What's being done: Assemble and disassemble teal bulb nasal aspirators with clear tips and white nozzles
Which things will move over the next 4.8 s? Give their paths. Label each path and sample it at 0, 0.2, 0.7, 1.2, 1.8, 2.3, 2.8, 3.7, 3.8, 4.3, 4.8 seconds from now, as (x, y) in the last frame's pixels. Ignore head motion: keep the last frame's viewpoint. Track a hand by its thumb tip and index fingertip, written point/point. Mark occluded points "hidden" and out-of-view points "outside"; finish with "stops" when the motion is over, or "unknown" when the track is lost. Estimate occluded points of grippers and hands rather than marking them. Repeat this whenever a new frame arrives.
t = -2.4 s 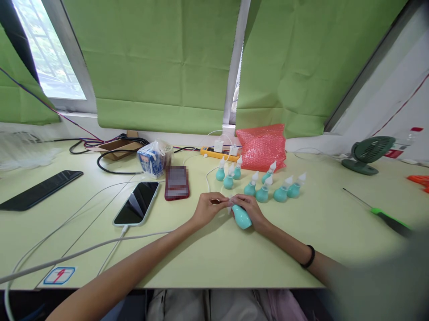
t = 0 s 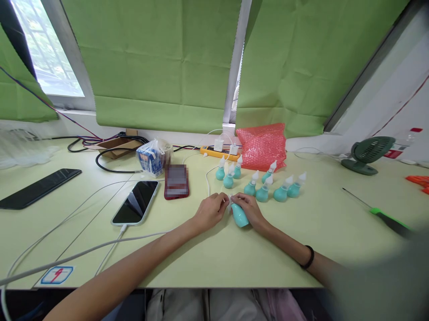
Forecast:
teal aspirator bulb: (241, 216) (241, 214) (245, 211) (240, 211) (236, 213) (244, 204) (240, 203) (240, 195) stops
teal aspirator bulb: (249, 189) (249, 189) (249, 189) (249, 189) (249, 189) (249, 189) (249, 189) (249, 189) (249, 189) (249, 189) (269, 191)
white pointed nozzle: (256, 176) (256, 176) (256, 176) (256, 176) (256, 176) (256, 176) (256, 176) (256, 176) (256, 176) (264, 178) (273, 181)
clear plastic tip: (231, 202) (231, 199) (233, 197) (227, 199) (224, 211) (215, 191) (216, 192) hidden hidden hidden hidden
left hand: (229, 202)/(230, 204) (229, 198)/(229, 202) (223, 195)/(225, 198) (219, 190)/(222, 197) (230, 199)/(218, 213) (216, 184)/(212, 198) (215, 195)/(217, 191) (217, 201)/(226, 200) (218, 201)/(227, 198) (219, 202)/(230, 200) (228, 209)/(233, 207)
right hand: (231, 197)/(233, 203) (232, 195)/(233, 202) (236, 192)/(232, 199) (228, 203)/(225, 201) (223, 217)/(224, 217) (233, 205)/(233, 203) (236, 193)/(235, 194) (247, 185)/(250, 177) (252, 181)/(256, 170) (253, 181)/(253, 172) (266, 186)/(270, 178)

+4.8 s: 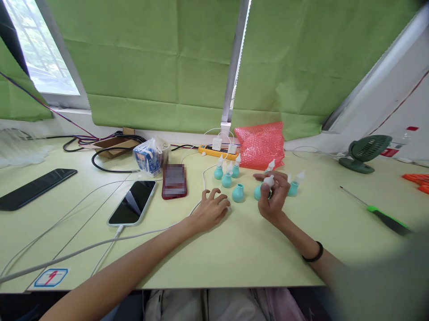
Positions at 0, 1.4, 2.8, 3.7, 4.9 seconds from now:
teal aspirator bulb: (266, 191) (242, 206) (238, 217) stops
left hand: (226, 209)/(231, 207) (219, 192)/(216, 194) (230, 203)/(233, 202) (230, 201)/(230, 203) (225, 194)/(227, 201)
right hand: (264, 185)/(267, 177) (234, 205)/(230, 204) (238, 193)/(235, 197) (238, 191)/(235, 195) (240, 190)/(238, 195)

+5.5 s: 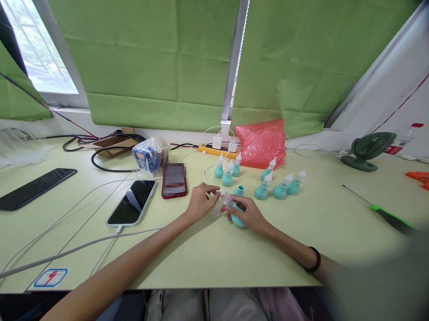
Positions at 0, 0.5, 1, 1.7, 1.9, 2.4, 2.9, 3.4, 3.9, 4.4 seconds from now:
teal aspirator bulb: (237, 217) (238, 216) (237, 219) (245, 178) (243, 182) stops
teal aspirator bulb: (261, 192) (261, 192) (261, 192) (261, 192) (261, 192) (261, 192) (230, 212) (225, 213) (215, 202) (232, 225)
white pointed nozzle: (269, 177) (269, 177) (269, 177) hidden hidden hidden (253, 195) (247, 203) (235, 195) hidden
clear plastic tip: (228, 202) (222, 209) (226, 216) (226, 206) (224, 202) hidden hidden hidden hidden hidden
clear plastic tip: hidden hidden hidden hidden hidden hidden (244, 202) (237, 206) (223, 193) (240, 220)
left hand: (220, 194)/(223, 194) (234, 207)/(217, 216) (235, 206)/(217, 216) (227, 212)/(223, 201) (224, 208)/(223, 198) (222, 206)/(220, 204) (241, 221)/(236, 199) (235, 214)/(233, 216) (226, 200)/(221, 207) (241, 228)/(238, 226)
right hand: (227, 207)/(224, 208) (224, 221)/(235, 215) (223, 231)/(229, 206) (239, 170)/(242, 169) (237, 175)/(239, 171) (259, 175)/(262, 168) (243, 202)/(249, 201) (241, 185)/(247, 208) (237, 195)/(232, 197) (234, 207)/(245, 220)

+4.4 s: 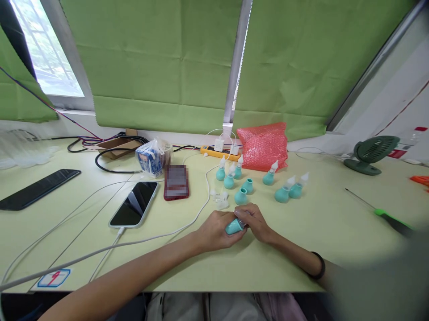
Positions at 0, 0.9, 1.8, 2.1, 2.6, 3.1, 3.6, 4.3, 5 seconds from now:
teal aspirator bulb: (234, 227) (215, 189) (216, 176) stops
clear plastic tip: (243, 223) (255, 194) (242, 205) (232, 214) (234, 215) (235, 219) (235, 224) (238, 217) (239, 210)
left hand: (243, 231)/(240, 229) (223, 190)/(219, 181) (221, 173)/(222, 167) (234, 221)/(236, 211) (229, 217)/(234, 219) (228, 221)/(232, 223) (230, 223)/(232, 226) (225, 210)/(225, 215) (229, 227)/(238, 221)
right hand: (236, 209)/(248, 223) (252, 200)/(247, 191) (242, 213)/(239, 203) (232, 223)/(235, 209) (229, 226)/(239, 219) (235, 229)/(241, 217) (239, 233)/(241, 218) (239, 224)/(243, 213) (249, 191)/(248, 186)

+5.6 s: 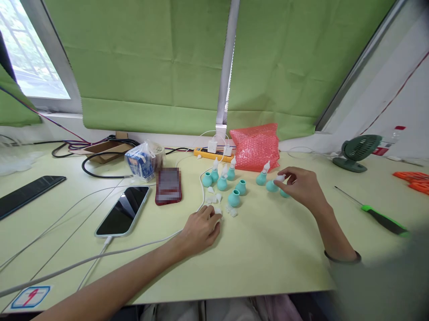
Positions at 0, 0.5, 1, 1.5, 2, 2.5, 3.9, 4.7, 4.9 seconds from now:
teal aspirator bulb: (272, 185) (215, 232) (207, 220) (209, 231) (208, 233) (206, 231) (208, 235) stops
white pointed nozzle: (282, 177) (237, 217) (223, 191) hidden hidden hidden hidden hidden hidden
clear plastic tip: hidden (226, 226) (219, 213) (216, 213) stops
left hand: (219, 225)/(223, 219) (228, 235)/(227, 230) (218, 217)/(216, 226) (216, 207)/(220, 220) (215, 208)/(219, 222) stops
right hand: (277, 181)/(280, 177) (228, 227)/(238, 226) (224, 192)/(225, 193) (222, 217)/(221, 213) (222, 217)/(218, 219) (225, 219)/(220, 219) (222, 216)/(218, 217) (221, 217)/(220, 219) (222, 219)/(221, 221)

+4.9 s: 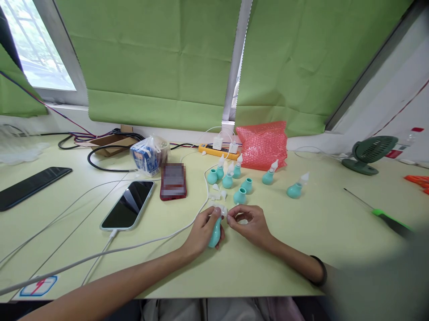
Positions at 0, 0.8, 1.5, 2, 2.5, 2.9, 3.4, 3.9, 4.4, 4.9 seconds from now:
teal aspirator bulb: (215, 234) (214, 228) (209, 222) (222, 238) (221, 238) (212, 224) (217, 214) (222, 215) (258, 197) (259, 197)
clear plastic tip: (222, 212) (221, 211) (215, 206) (234, 231) (228, 233) (235, 199) hidden hidden hidden hidden
left hand: (220, 207)/(223, 219) (223, 211)/(225, 222) (217, 213)/(217, 222) (227, 242)/(225, 247) (223, 243)/(222, 247) (224, 224)/(219, 230) (224, 217)/(223, 211) (229, 225)/(222, 209) (221, 219)/(223, 213) (218, 219)/(223, 215)
right hand: (229, 217)/(228, 220) (227, 217)/(225, 219) (234, 205)/(231, 208) (222, 230)/(238, 240) (222, 227)/(238, 237) (223, 198)/(241, 206) (221, 192)/(233, 191) (223, 218)/(222, 212) (253, 190)/(259, 192) (227, 165)/(235, 171)

